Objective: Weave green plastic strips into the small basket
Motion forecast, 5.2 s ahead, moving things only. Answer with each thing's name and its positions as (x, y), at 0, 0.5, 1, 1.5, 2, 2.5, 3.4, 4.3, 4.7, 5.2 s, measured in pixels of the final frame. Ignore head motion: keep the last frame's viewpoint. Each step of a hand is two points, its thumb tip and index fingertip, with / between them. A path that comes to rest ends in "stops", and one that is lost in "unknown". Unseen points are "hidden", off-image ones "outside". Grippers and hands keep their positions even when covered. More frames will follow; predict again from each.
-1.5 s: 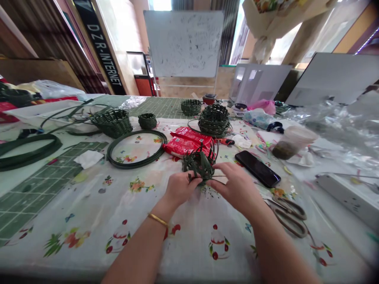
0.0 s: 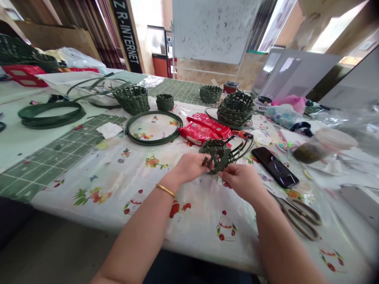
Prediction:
small unfinished green woven basket: (217, 156) (215, 156) (216, 157) (218, 156) (215, 152) (201, 147) stops
long green plastic strip: (224, 171) (220, 172) (220, 172) (221, 176) (226, 172) (215, 170) (229, 183) (227, 186) (226, 190) (216, 172)
left hand: (207, 169)/(212, 168) (209, 157)/(206, 163) (205, 158)/(205, 161) (213, 173)/(217, 171) (214, 167)/(215, 168) (201, 156)/(199, 154) (204, 161)/(202, 159) (200, 161)/(202, 159) stops
right hand: (220, 172)/(225, 181) (214, 172)/(221, 185) (215, 171)/(222, 183) (219, 177)/(224, 188) (225, 172)/(227, 178) (219, 169)/(217, 159) (206, 170)/(212, 173) (205, 173)/(212, 172) (215, 167)/(217, 172) (215, 176)/(220, 180)

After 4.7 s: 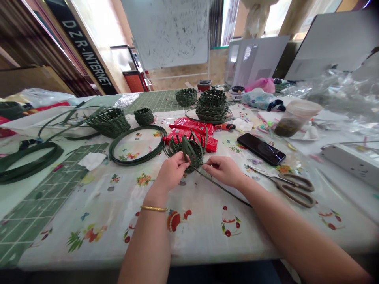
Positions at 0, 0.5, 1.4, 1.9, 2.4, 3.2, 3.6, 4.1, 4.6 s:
long green plastic strip: (220, 186) (206, 172) (226, 155) (239, 174) (214, 151) (240, 118) (235, 140) (228, 160) (216, 167)
left hand: (189, 164)/(192, 162) (191, 165)/(194, 163) (194, 165)/(194, 162) (194, 166)/(197, 165) (195, 167)/(197, 167) (195, 165)/(199, 165) (196, 165)/(200, 163) (197, 166)/(200, 164) (197, 160)/(198, 163)
right hand: (205, 167)/(209, 171) (206, 177)/(212, 178) (203, 163)/(208, 162) (209, 168)/(205, 165) (196, 165)/(186, 160) (196, 159)/(198, 158) (212, 145)/(223, 161) (224, 151)/(227, 154) (208, 164)/(210, 172)

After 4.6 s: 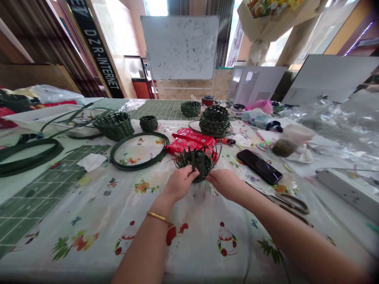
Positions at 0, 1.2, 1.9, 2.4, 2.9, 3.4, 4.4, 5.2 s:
small unfinished green woven basket: (195, 165) (202, 167) (205, 166) (202, 166) (199, 163) (193, 159) (197, 166) (202, 170)
long green plastic strip: (216, 180) (247, 225) (252, 225) (250, 219) (224, 180) (241, 168) (177, 207) (240, 207)
left hand: (198, 172)/(199, 175) (206, 178)/(200, 176) (206, 183)/(203, 178) (205, 185)/(205, 182) (202, 180)/(201, 179) (198, 173)/(195, 174) (202, 181)/(202, 182) (206, 187)/(208, 184)
right hand: (208, 177)/(210, 185) (205, 182)/(209, 195) (206, 184)/(209, 193) (209, 185)/(213, 192) (219, 181)/(208, 179) (219, 164)/(212, 170) (216, 176)/(209, 174) (214, 177)/(211, 178)

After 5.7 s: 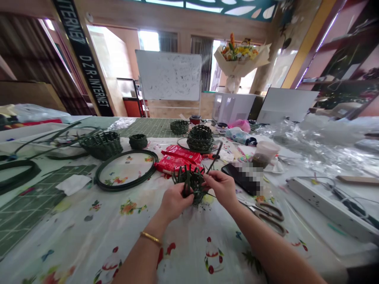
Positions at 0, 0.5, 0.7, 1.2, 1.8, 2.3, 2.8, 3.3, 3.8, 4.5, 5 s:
long green plastic strip: (213, 161) (232, 162) (227, 163) (209, 192) (236, 236) (228, 228) (224, 227) (221, 225) (225, 232) (224, 225) (230, 241)
left hand: (191, 195)/(191, 194) (190, 194)/(191, 194) (190, 194)/(190, 193) (192, 198)/(192, 198) (184, 183)/(184, 191) (185, 199)/(186, 188) (188, 197)/(187, 187) (162, 174)/(153, 166) (182, 178)/(181, 175) (175, 174)/(183, 176) (183, 188)/(184, 182)
right hand: (204, 176)/(205, 177) (211, 175)/(215, 182) (210, 181)/(210, 186) (204, 193)/(206, 191) (194, 204)/(204, 218) (192, 193)/(196, 203) (193, 189)/(203, 196) (202, 179)/(209, 190) (208, 182)/(215, 194) (202, 185)/(208, 196) (194, 192)/(201, 203)

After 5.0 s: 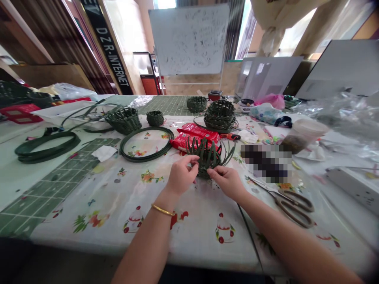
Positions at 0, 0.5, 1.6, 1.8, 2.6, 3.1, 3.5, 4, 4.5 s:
small unfinished green woven basket: (205, 159) (203, 160) (206, 159) (203, 158) (202, 161) (203, 161) (180, 145) (168, 143) (168, 147)
long green plastic strip: (245, 220) (247, 220) (247, 220) (248, 221) (250, 215) (247, 205) (222, 164) (235, 165) (233, 148)
left hand: (197, 165)/(199, 158) (198, 164)/(195, 162) (208, 171)/(203, 153) (205, 167)/(207, 161) (206, 175)/(202, 169) (207, 176)/(207, 173) (187, 159)/(185, 158) (173, 150)/(168, 150) (174, 150)/(170, 151)
right hand: (209, 170)/(215, 181) (208, 171)/(213, 182) (207, 172)/(214, 182) (206, 172)/(213, 182) (205, 175)/(211, 182) (212, 179)/(212, 182) (231, 162)/(228, 164) (235, 150)/(236, 142) (223, 158)/(222, 156)

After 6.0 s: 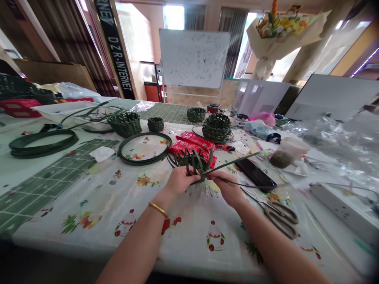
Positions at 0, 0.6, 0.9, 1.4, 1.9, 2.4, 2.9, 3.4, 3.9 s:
long green plastic strip: (230, 163) (241, 186) (235, 151) (237, 151) (233, 162) (233, 155) (237, 160) (241, 176) (235, 163)
right hand: (211, 177)/(208, 175) (210, 181)/(204, 181) (213, 176)/(205, 173) (214, 173)/(222, 156) (217, 173)/(218, 161) (219, 171)/(218, 168) (213, 172)/(214, 166) (212, 175)/(211, 171) (214, 172)/(214, 168)

